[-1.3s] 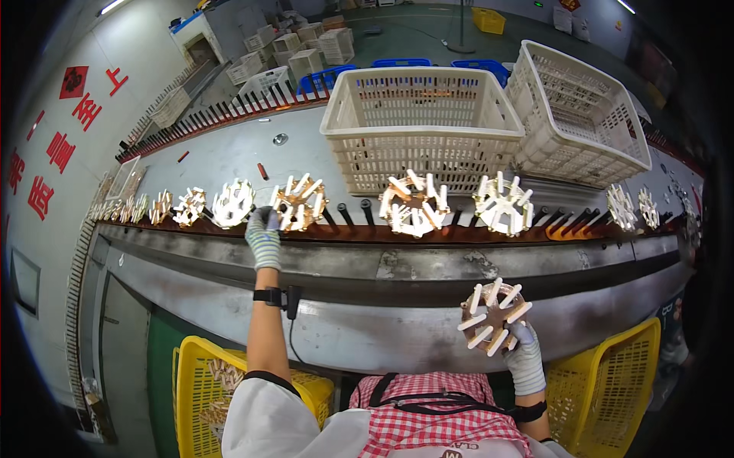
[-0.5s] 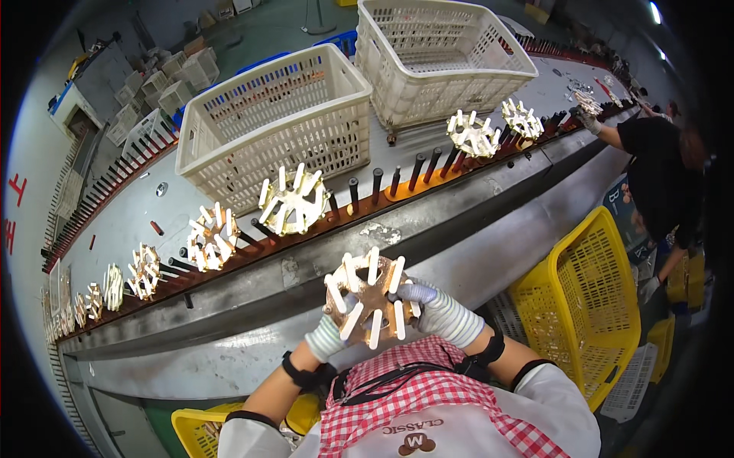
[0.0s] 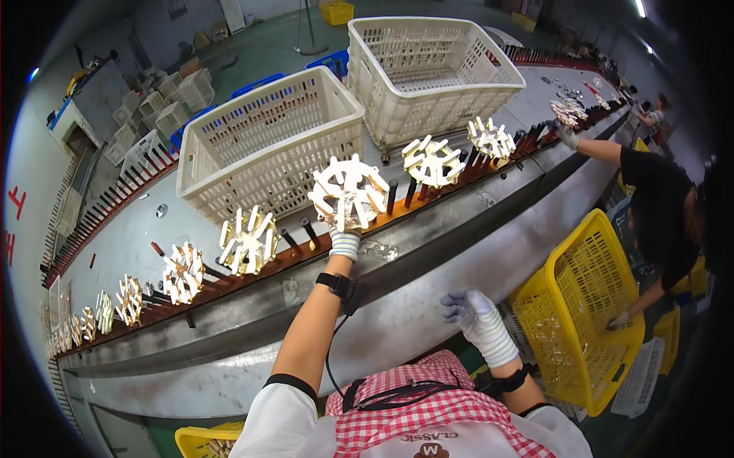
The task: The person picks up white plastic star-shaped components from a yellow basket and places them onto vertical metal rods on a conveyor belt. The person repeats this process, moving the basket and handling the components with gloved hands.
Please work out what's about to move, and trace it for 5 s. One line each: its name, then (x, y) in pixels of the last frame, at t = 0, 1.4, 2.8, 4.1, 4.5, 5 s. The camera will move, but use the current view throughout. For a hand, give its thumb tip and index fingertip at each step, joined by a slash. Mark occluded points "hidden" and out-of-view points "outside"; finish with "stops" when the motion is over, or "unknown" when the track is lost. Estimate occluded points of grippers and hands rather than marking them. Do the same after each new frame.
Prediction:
copper star-shaped component with white sticks: (349, 194) (122, 313) stops
star-shaped component with white sticks: hidden hidden (356, 409) (274, 240) (252, 241) (166, 298)
copper star-shaped component with white sticks: hidden hidden hidden (440, 281) (452, 289) (406, 297)
left hand: (358, 215)/(344, 197) (261, 278)/(261, 273) (366, 409)/(361, 412) (293, 237)/(277, 226) (263, 255)/(254, 249) (249, 277)/(247, 269)
right hand: (477, 292)/(456, 293) (391, 266)/(382, 277) (374, 375)/(379, 380) (450, 267)/(430, 251) (450, 298)/(445, 273) (408, 311)/(410, 284)

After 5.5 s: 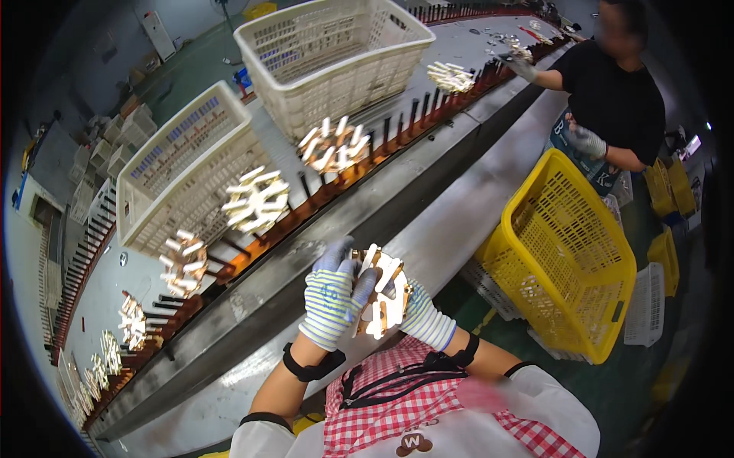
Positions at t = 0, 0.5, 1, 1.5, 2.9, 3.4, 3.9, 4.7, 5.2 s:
copper star-shaped component with white sticks: (382, 291) (473, 226) (437, 190) (311, 169) hidden hidden hidden (115, 367) (115, 367)
white star-shaped component: hidden hidden hidden hidden (498, 296) (470, 297) (415, 219) (169, 303) (197, 270)
white star-shaped component: hidden hidden hidden hidden hidden hidden hidden (560, 285) (505, 227)
left hand: (370, 274)/(359, 265) (385, 275)/(377, 250) (294, 243)/(287, 233) (239, 247)/(231, 244) (345, 274)/(350, 273) (445, 300)/(437, 320) (411, 236)/(391, 259) (185, 288)/(182, 282) (214, 271)/(205, 267)
right hand: (374, 300)/(372, 275) (390, 282)/(390, 251) (378, 236)/(376, 216) (306, 198)/(301, 188) (488, 323)/(488, 328) (449, 322)/(447, 325) (440, 343)/(453, 339) (554, 260)/(555, 253) (519, 219)/(513, 204)

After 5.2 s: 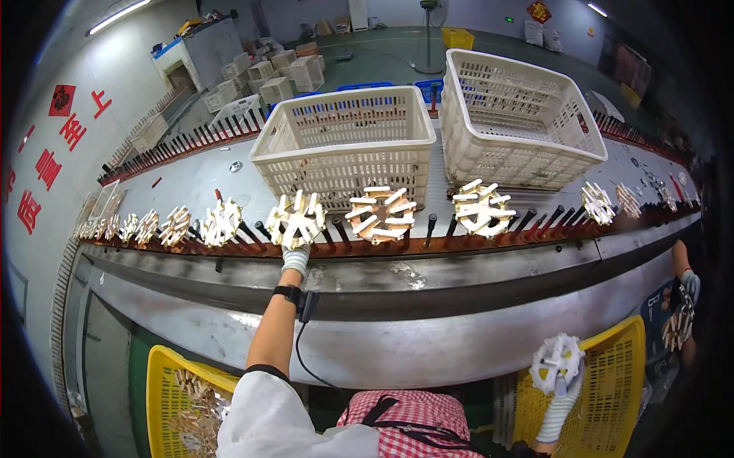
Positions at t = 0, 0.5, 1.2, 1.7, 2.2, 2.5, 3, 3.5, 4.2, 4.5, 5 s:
white star-shaped component: (296, 220) (284, 172) (284, 172) (284, 172) hidden hidden hidden hidden hidden hidden hidden
white star-shaped component: (556, 364) (458, 311) (489, 303) (403, 222) (339, 167) (338, 155) hidden hidden hidden hidden hidden
small white sticks: (593, 374) (593, 374) (593, 374) (593, 374) (593, 374) (593, 374) (593, 374) (593, 374) (584, 369) (573, 367) (568, 381)
small white plastic pieces: (567, 405) (567, 405) (567, 405) (567, 405) (567, 405) (567, 405) (567, 405) (579, 407) (559, 410) (550, 411) (535, 412)
left hand: (307, 232)/(302, 224) (419, 290)/(437, 295) (443, 276)/(459, 282) (368, 230)/(380, 218) (328, 182)/(340, 170) (376, 224)/(374, 214) (552, 307)/(548, 309) (513, 285)/(517, 281) (541, 373)/(555, 369) (539, 364)/(545, 361) (531, 385)/(537, 378)
right hand: (571, 364)/(576, 349) (459, 358)/(446, 353) (463, 329)/(468, 301) (440, 305)/(447, 283) (479, 345)/(483, 337) (501, 401)/(504, 398) (525, 430)/(522, 432) (508, 432)/(514, 431) (462, 426)/(459, 429) (433, 420)/(434, 424) (501, 417)/(496, 412)

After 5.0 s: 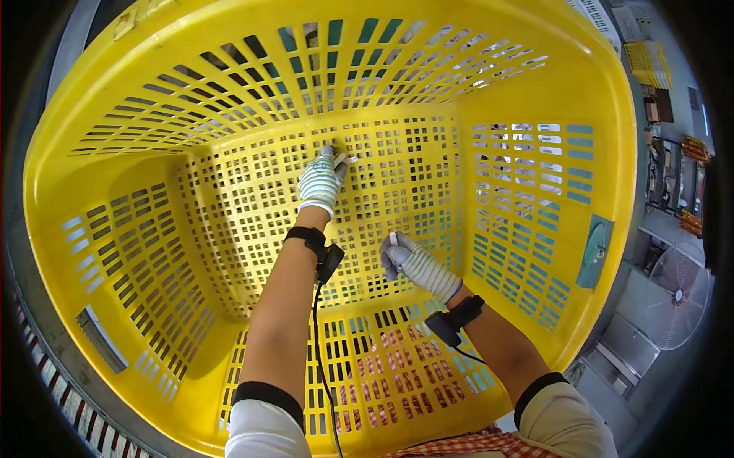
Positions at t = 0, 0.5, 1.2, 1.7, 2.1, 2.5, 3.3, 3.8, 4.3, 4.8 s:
small white sticks: (343, 160) (343, 176) hidden hidden hidden hidden hidden hidden hidden hidden
small white plastic pieces: (395, 240) (415, 247) (256, 452) (262, 454) (264, 455) hidden hidden hidden hidden hidden
copper star-shaped component with white sticks: hidden hidden hidden hidden hidden hidden (388, 417) (399, 455) outside (189, 398)
left hand: (341, 167)/(330, 152) (343, 174)/(330, 178) (297, 309)/(261, 298) (252, 385)/(233, 388) (260, 397)/(249, 404) (380, 411)/(373, 406) (426, 374)/(430, 375) (449, 375)/(450, 374) (437, 403)/(435, 401) (441, 422)/(433, 418)
right hand: (391, 251)/(383, 250) (415, 202)/(386, 206) (272, 291)/(265, 293) (236, 348)/(240, 360) (247, 366)/(258, 370) (196, 379)/(188, 379) (388, 375)/(386, 374) (400, 411)/(394, 406) (213, 431)/(207, 438) (208, 387)/(200, 383)

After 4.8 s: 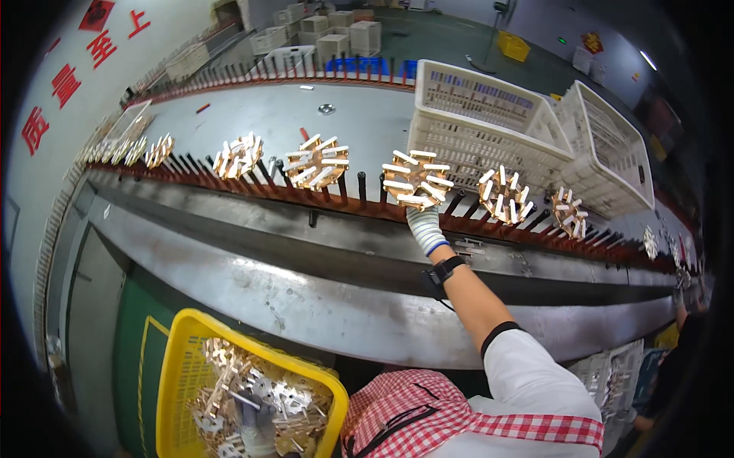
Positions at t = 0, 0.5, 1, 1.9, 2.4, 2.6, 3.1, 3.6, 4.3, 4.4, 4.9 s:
copper star-shaped component with white sticks: (416, 179) (282, 80) stops
copper star-shaped component with white sticks: (222, 387) outside outside outside outside (187, 449) (130, 275) (182, 150) (217, 122) (216, 117) (174, 95)
copper star-shaped component with white sticks: hidden hidden hidden hidden (265, 317) (236, 329) (266, 305) (253, 239) (263, 260) (261, 238) (272, 204)
left hand: (246, 407)/(239, 393) outside/(281, 457) outside outside (240, 451)/(235, 445) (204, 442)/(202, 436) (149, 283)/(150, 282) (199, 154)/(204, 152) (221, 136)/(221, 128) (214, 135)/(216, 128) (184, 120)/(182, 116)
right hand: (405, 201)/(408, 194) (333, 372)/(332, 367) (337, 367)/(330, 362) (361, 204)/(356, 205) (282, 326)/(276, 318) (253, 335)/(249, 333) (289, 300)/(287, 297) (288, 251)/(286, 247) (336, 313)/(341, 305) (327, 296)/(334, 288) (311, 246)/(313, 228)

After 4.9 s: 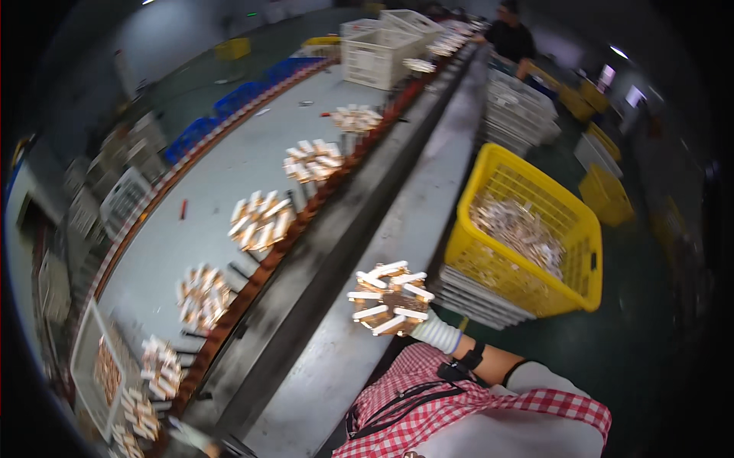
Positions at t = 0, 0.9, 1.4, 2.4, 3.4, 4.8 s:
copper star-shaped component with white sticks: (390, 298) (332, 223) (242, 202) (249, 234) (197, 314) hidden
star-shaped component with white sticks: hidden hidden hidden (514, 184) (268, 216) (237, 289)
left hand: (176, 412)/(168, 412) (348, 242)/(342, 231) (255, 216)/(246, 214) (271, 244)/(262, 239) (265, 270)/(253, 266) (428, 250)/(410, 236)
right hand: (402, 286)/(382, 282) (461, 228)/(470, 221) (473, 249)/(472, 248) (529, 195)/(523, 190) (471, 192)/(459, 200) (479, 218)/(469, 227)

